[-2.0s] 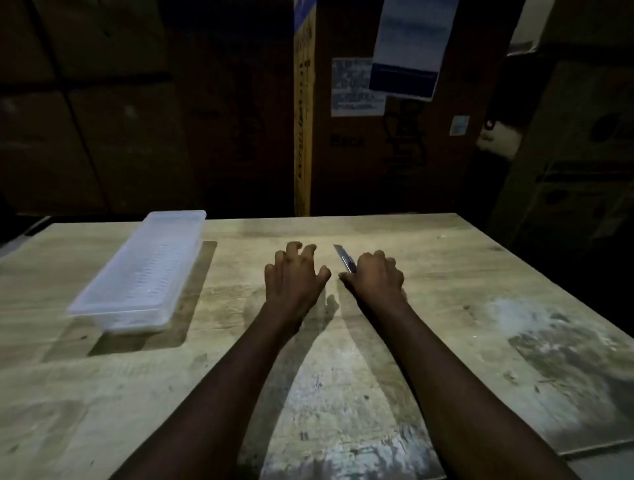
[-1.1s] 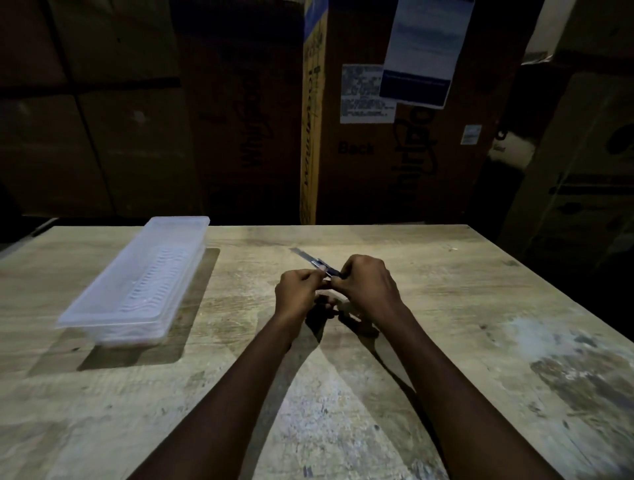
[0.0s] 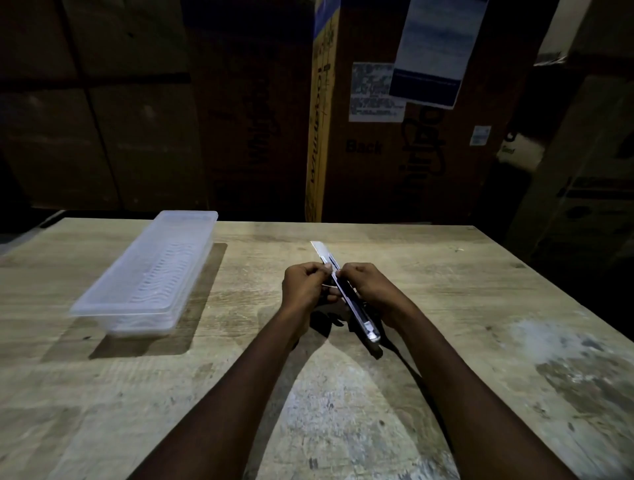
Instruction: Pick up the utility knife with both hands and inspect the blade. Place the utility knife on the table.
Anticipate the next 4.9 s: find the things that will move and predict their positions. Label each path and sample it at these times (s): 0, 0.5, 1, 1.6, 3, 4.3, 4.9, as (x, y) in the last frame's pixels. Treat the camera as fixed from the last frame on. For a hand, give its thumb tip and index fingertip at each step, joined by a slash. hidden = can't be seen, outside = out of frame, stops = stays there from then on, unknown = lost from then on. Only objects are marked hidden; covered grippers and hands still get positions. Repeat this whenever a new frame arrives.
metal utility knife: (349, 295) (334, 284) (324, 278) (325, 265) (331, 269) (360, 285) (354, 289)
translucent plastic box lid: (155, 258) (155, 258) (155, 258) (155, 258) (155, 258) (155, 258) (150, 245)
left hand: (330, 266)/(338, 273) (311, 258)/(319, 264) (297, 253)/(305, 258) (302, 247)/(308, 251) (321, 261)/(315, 251) (293, 257)/(285, 234) (74, 243)/(96, 250)
right hand: (339, 271)/(342, 286) (333, 278)/(339, 291) (329, 280)/(330, 292) (336, 279)/(335, 274) (342, 287)/(338, 281) (345, 265)/(356, 250) (75, 286)/(116, 259)

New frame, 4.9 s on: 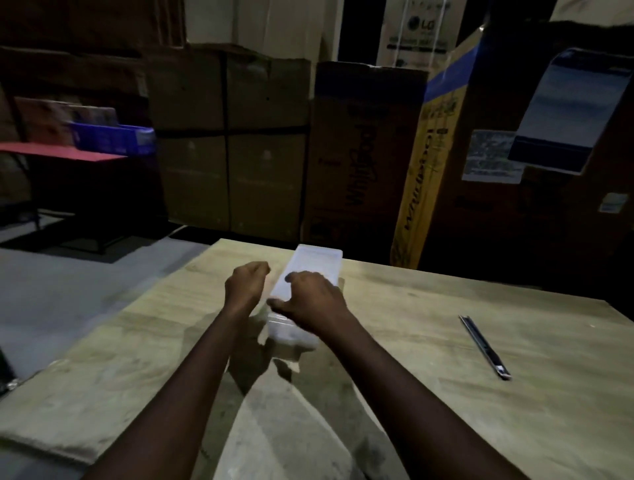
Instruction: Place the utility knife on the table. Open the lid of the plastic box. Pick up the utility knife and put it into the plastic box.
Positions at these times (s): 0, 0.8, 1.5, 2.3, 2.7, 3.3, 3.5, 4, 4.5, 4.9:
metal utility knife: (484, 346) (484, 346) (484, 346) (484, 343) (471, 343) (347, 271) (329, 278) (322, 288) (330, 294) (337, 298)
translucent plastic box lid: (310, 274) (308, 267) (383, 314) stops
left hand: (265, 265)/(272, 272) (280, 302)/(289, 299) (304, 308)/(306, 287) (299, 300)/(303, 290) (301, 299)/(303, 287) (302, 300)/(311, 293) (301, 299)/(311, 295) (303, 300)/(313, 289) (303, 300)/(314, 294) (301, 299)/(308, 286)
right hand: (269, 297)/(289, 281) (281, 269)/(295, 279) (423, 337)/(427, 340) (483, 343)/(487, 339) (462, 346)/(478, 344) (341, 273)/(356, 266) (324, 278)/(336, 271) (329, 289)/(332, 284) (330, 290)/(334, 284) (402, 305)/(410, 303)

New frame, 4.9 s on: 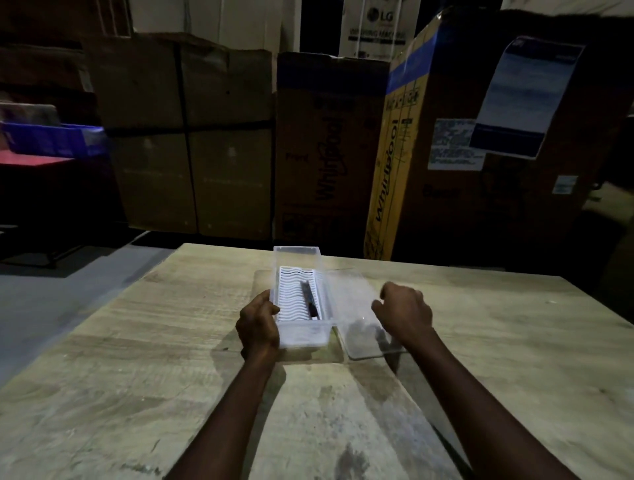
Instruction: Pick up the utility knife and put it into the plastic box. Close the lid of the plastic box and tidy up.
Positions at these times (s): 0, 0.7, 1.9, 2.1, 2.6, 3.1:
translucent plastic box lid: (359, 311) (365, 305) (301, 273) (298, 275) (303, 282) (303, 283)
left hand: (271, 304)/(279, 288) (272, 305)/(279, 289) (267, 295)/(276, 295) (259, 296)/(272, 295) (272, 298)/(284, 300) (272, 303)/(288, 302)
right hand: (377, 299)/(386, 296) (409, 311)/(411, 315) (298, 303)/(284, 286) (299, 315)/(281, 295) (297, 333)/(282, 313) (333, 295)/(327, 289)

